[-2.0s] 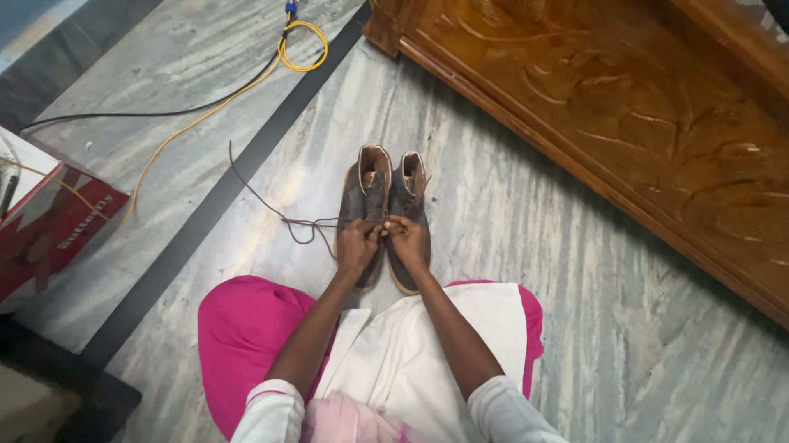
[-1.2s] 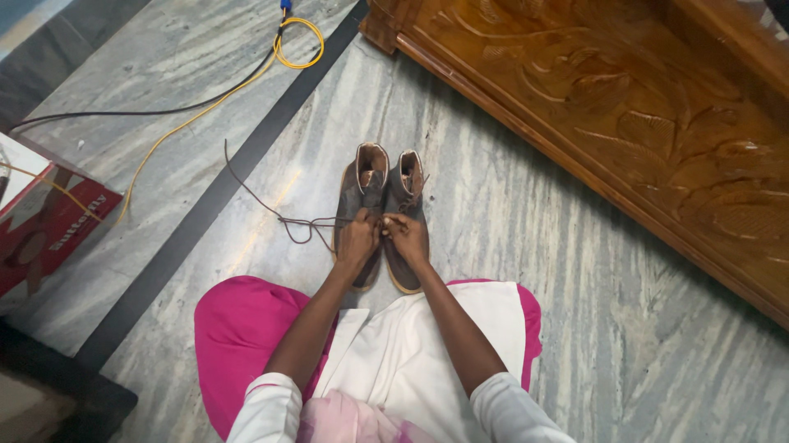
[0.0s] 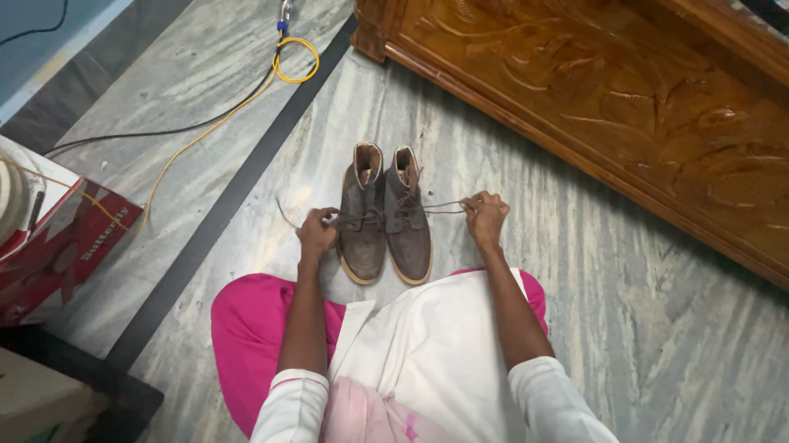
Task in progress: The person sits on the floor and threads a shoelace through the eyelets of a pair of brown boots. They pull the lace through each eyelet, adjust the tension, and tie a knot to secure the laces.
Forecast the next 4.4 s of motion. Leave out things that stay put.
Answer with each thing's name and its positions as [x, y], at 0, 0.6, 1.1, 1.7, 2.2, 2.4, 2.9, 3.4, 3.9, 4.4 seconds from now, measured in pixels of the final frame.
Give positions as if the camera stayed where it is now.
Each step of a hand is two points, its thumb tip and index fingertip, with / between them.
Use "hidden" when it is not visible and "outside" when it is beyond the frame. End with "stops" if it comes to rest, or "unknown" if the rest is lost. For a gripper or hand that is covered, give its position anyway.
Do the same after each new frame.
dark brown shoelace: [367, 217] [364, 217] [365, 217] [363, 219] [370, 217] [372, 221] [376, 214] [381, 219] [388, 229] [366, 220]
left hand: [334, 225]/[334, 213] [324, 229]/[324, 223] [333, 201]/[338, 203] [330, 220]/[337, 201] [359, 209]/[356, 197] [379, 197]/[355, 196] [383, 199]/[365, 181] [359, 212]/[353, 216] [354, 212]/[344, 224] [362, 220]/[351, 212]
right hand: [464, 207]/[463, 203] [396, 221]/[385, 211] [406, 236]/[395, 225] [415, 209]/[410, 211] [386, 229]/[379, 232] [366, 249]/[362, 247] [369, 261]/[363, 259] [467, 260]/[460, 258] [520, 316]/[513, 303] [388, 228]/[386, 225]

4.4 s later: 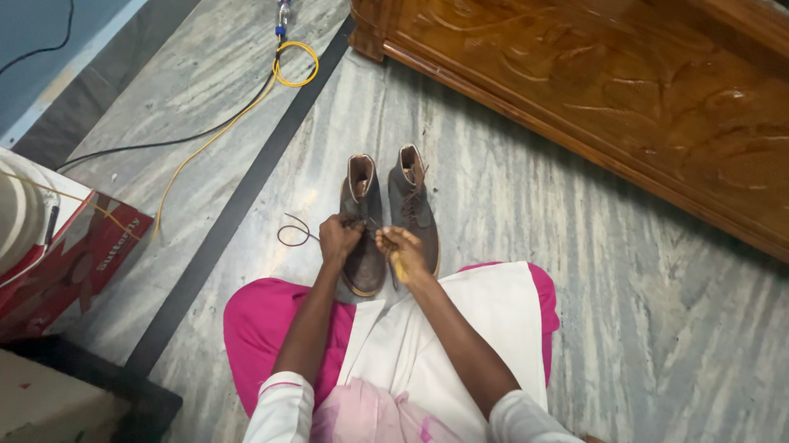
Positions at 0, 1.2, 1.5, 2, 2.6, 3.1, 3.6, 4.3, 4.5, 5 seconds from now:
dark brown shoelace: [366, 224] [356, 223] [317, 209] [320, 202] [314, 206] [350, 215] [358, 214] [326, 211] stops
left hand: [363, 224]/[353, 217] [344, 219]/[348, 218] [238, 188]/[233, 189] [237, 159]/[205, 148] [311, 196]/[322, 199] [400, 209]/[401, 224] [340, 219]/[342, 232] [359, 223]/[354, 216] [359, 230]/[358, 226] [360, 234]/[355, 231]
right hand: [388, 230]/[386, 228] [372, 223]/[374, 216] [432, 244]/[434, 238] [444, 259]/[444, 254] [408, 260]/[407, 255] [419, 196]/[400, 199] [463, 180]/[454, 180] [374, 220]/[383, 214] [372, 229]/[382, 212] [367, 224]/[378, 216]

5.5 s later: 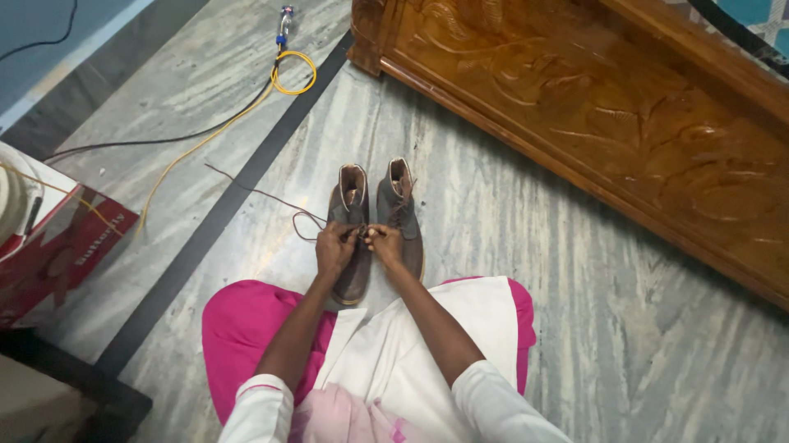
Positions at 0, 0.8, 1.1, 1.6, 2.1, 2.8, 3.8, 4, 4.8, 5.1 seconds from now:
dark brown shoelace: [313, 217] [313, 217] [314, 219] [311, 219] [312, 222] [311, 219] [368, 222] [356, 226] [357, 234] [358, 237]
left hand: [355, 231]/[355, 225] [357, 237]/[354, 232] [360, 238]/[359, 233] [363, 236]/[359, 231] [365, 240]/[359, 233] [366, 235]/[361, 229] [297, 213]/[304, 219] [316, 218]/[319, 228] [350, 231]/[359, 232] [353, 236]/[346, 238]
right hand: [368, 228]/[366, 224] [376, 223]/[374, 222] [374, 226]/[372, 226] [373, 228]/[372, 228] [375, 229]/[373, 229] [373, 228]/[370, 225] [589, 207]/[587, 204] [473, 216]/[474, 204] [376, 237]/[366, 223] [372, 225]/[365, 231]

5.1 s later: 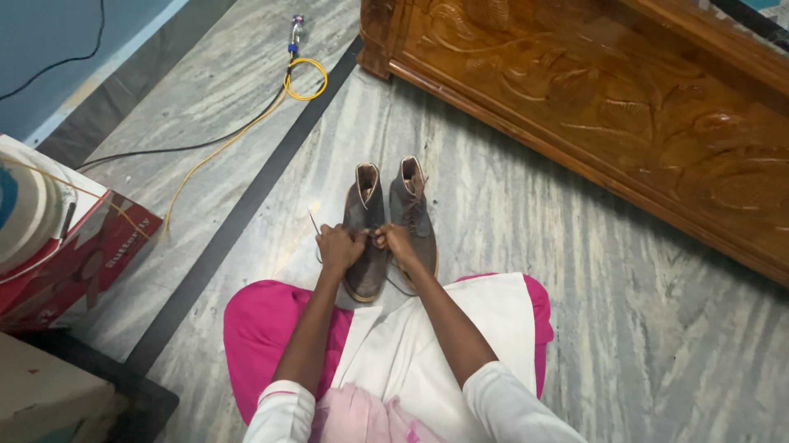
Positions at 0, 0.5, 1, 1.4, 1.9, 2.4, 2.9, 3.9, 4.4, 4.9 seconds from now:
left hand: [362, 234]/[355, 236] [357, 230]/[362, 230] [356, 227]/[350, 232] [358, 231]/[347, 234] [378, 252]/[348, 218] [376, 247]/[351, 223] [356, 231]/[358, 242] [350, 217]/[354, 230] [336, 221]/[341, 234] [350, 223]/[352, 231]
right hand: [380, 224]/[373, 230] [382, 233]/[373, 230] [374, 226]/[373, 230] [382, 231]/[373, 231] [379, 228]/[371, 234] [390, 226]/[383, 229] [363, 215]/[377, 226] [400, 205]/[398, 218] [405, 191]/[407, 206] [412, 242]/[412, 252]

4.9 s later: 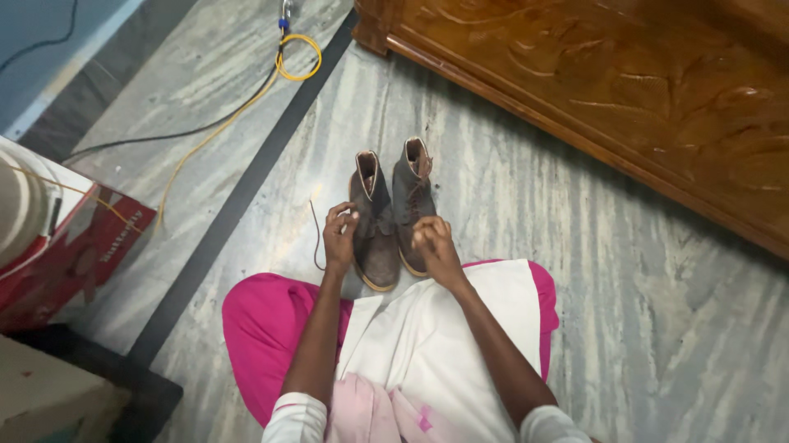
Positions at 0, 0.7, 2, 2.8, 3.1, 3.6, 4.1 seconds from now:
dark brown shoelace: [376, 221] [443, 250] [370, 220] [326, 204] [325, 209] [321, 217] [331, 227]
left hand: [353, 216]/[355, 224] [381, 216]/[375, 190] [365, 222]/[370, 217] [156, 165]/[161, 159] [206, 158]/[202, 149] [363, 228]/[364, 215] [378, 240]/[377, 244]
right hand: [417, 235]/[417, 245] [614, 310]/[616, 305] [378, 221]/[374, 215] [375, 267]/[383, 260] [376, 268]/[382, 261] [376, 268]/[382, 260] [368, 259]/[373, 233]

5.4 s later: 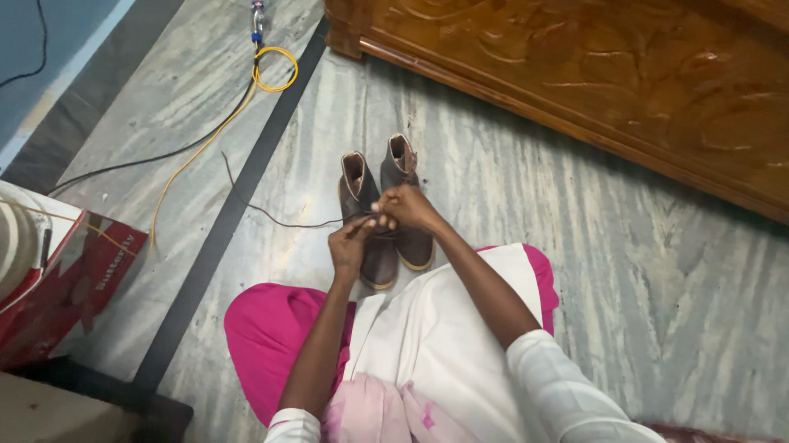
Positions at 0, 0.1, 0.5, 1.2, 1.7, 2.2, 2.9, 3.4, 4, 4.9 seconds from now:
brown ankle boot: [367, 219] [367, 219] [359, 218] [358, 217] [357, 215] [357, 213] [355, 215] [358, 224] [369, 223] [360, 234]
dark brown shoelace: [330, 223] [327, 223] [321, 221] [324, 218] [325, 216] [324, 216] [325, 218] [341, 218] [370, 225] [371, 234]
left hand: [374, 224]/[372, 215] [361, 224]/[360, 219] [360, 225]/[357, 222] [361, 222]/[360, 217] [362, 222]/[354, 223] [360, 216]/[351, 223] [360, 217]/[355, 220] [344, 221]/[340, 210] [342, 225]/[342, 231] [326, 232]/[326, 237]
right hand: [375, 202]/[380, 208] [366, 191]/[378, 194] [366, 192]/[372, 195] [375, 198]/[372, 201] [372, 203]/[371, 206] [371, 202]/[369, 206] [371, 205]/[368, 208] [384, 212]/[381, 207] [400, 221]/[398, 208] [557, 284]/[539, 296]

